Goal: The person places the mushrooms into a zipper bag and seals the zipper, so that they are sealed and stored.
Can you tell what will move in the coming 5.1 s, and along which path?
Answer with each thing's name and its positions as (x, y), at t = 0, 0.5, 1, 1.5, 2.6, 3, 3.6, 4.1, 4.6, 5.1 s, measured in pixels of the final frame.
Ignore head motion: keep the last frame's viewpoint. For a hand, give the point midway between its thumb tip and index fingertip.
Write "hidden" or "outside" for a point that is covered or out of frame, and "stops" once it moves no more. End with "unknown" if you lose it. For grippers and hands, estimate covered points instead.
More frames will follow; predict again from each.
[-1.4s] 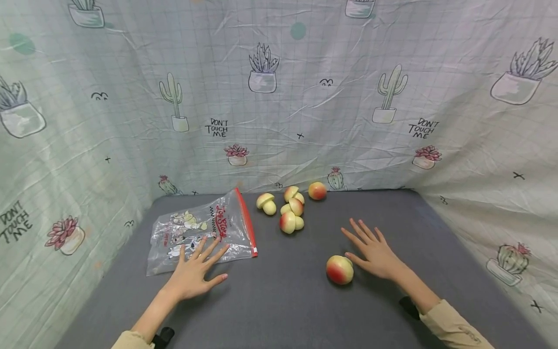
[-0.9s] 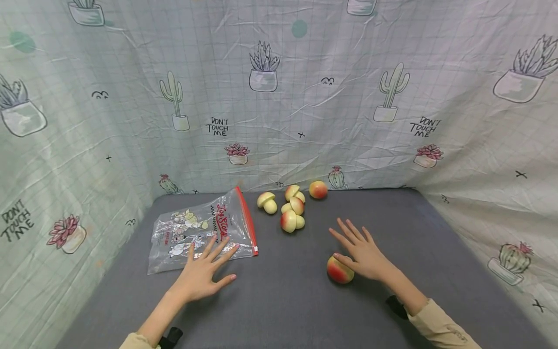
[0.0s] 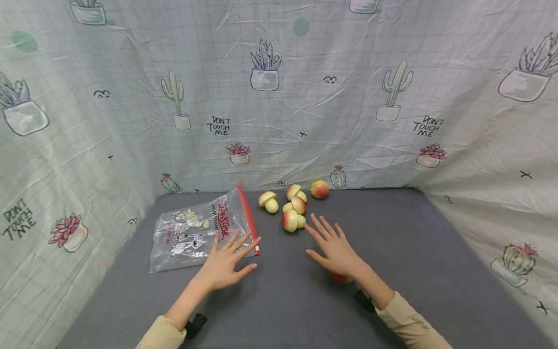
left hand: (256, 254) (251, 240) (249, 233) (247, 234) (247, 241) (247, 243) stops
right hand: (304, 239) (283, 236) (267, 232) (261, 232) (250, 238) (252, 242) stops

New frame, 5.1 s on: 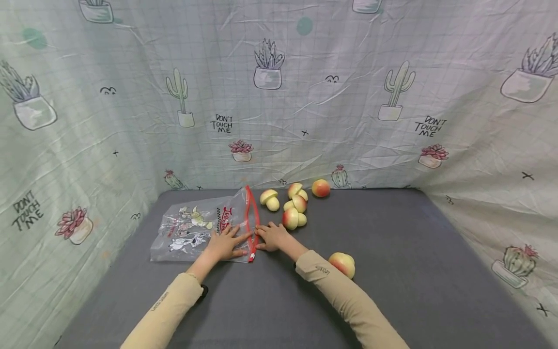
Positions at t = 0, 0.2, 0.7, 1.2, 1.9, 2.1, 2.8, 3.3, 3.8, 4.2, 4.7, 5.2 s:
left hand: (246, 243) (246, 244) (244, 247) (244, 251) (240, 253) (239, 253) (243, 254) stops

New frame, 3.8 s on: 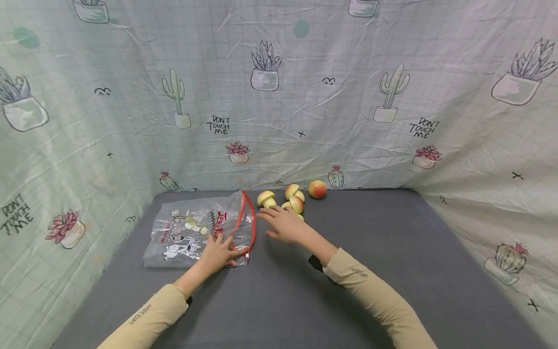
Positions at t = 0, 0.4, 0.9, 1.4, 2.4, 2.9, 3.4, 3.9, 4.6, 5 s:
yellow and red toy mushroom: (340, 266) (340, 266) (340, 266) (340, 266) (340, 266) (340, 266) (337, 266) (336, 266) (334, 266) (327, 261)
right hand: (259, 225) (268, 224) (281, 231) (300, 236) (330, 255) (336, 265) (336, 269) (333, 269) (331, 269) (325, 264)

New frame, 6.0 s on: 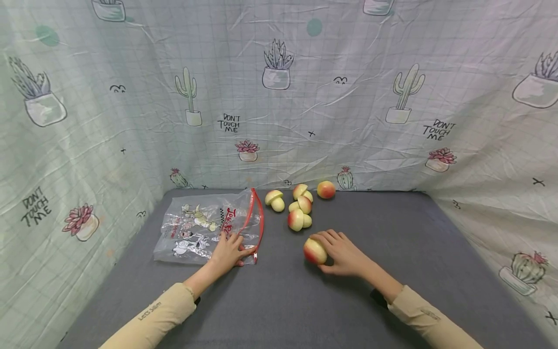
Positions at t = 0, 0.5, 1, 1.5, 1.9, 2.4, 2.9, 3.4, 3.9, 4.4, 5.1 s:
yellow and red toy mushroom: (316, 250) (303, 243) (293, 236) (282, 229) (274, 227) (266, 223) (261, 223) (257, 225) (258, 225) (259, 226) (254, 225)
right hand: (312, 253) (300, 245) (290, 237) (281, 230) (272, 228) (263, 224) (258, 223) (256, 227) (262, 223) (266, 231) (260, 234)

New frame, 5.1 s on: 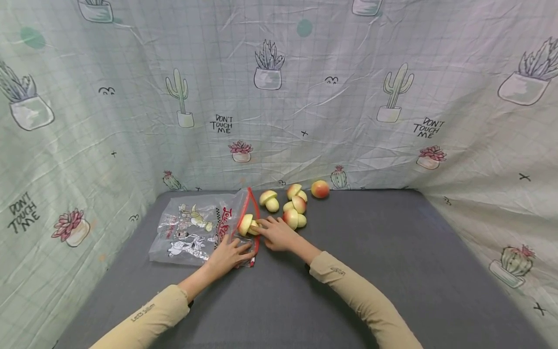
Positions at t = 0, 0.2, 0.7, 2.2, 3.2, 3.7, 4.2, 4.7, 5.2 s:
yellow and red toy mushroom: (248, 226) (247, 225) (246, 224) (244, 222) (240, 218) (238, 217) (234, 215) stops
right hand: (255, 235) (254, 234) (253, 233) (254, 237) (251, 232) (247, 232) stops

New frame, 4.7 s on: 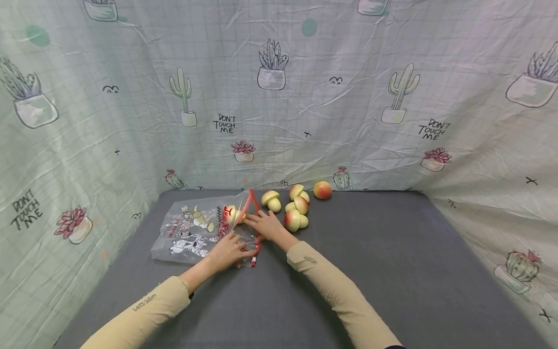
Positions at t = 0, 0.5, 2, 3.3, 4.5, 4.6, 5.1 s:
right hand: (246, 232) (245, 232) (258, 222) (290, 222) (295, 221) stops

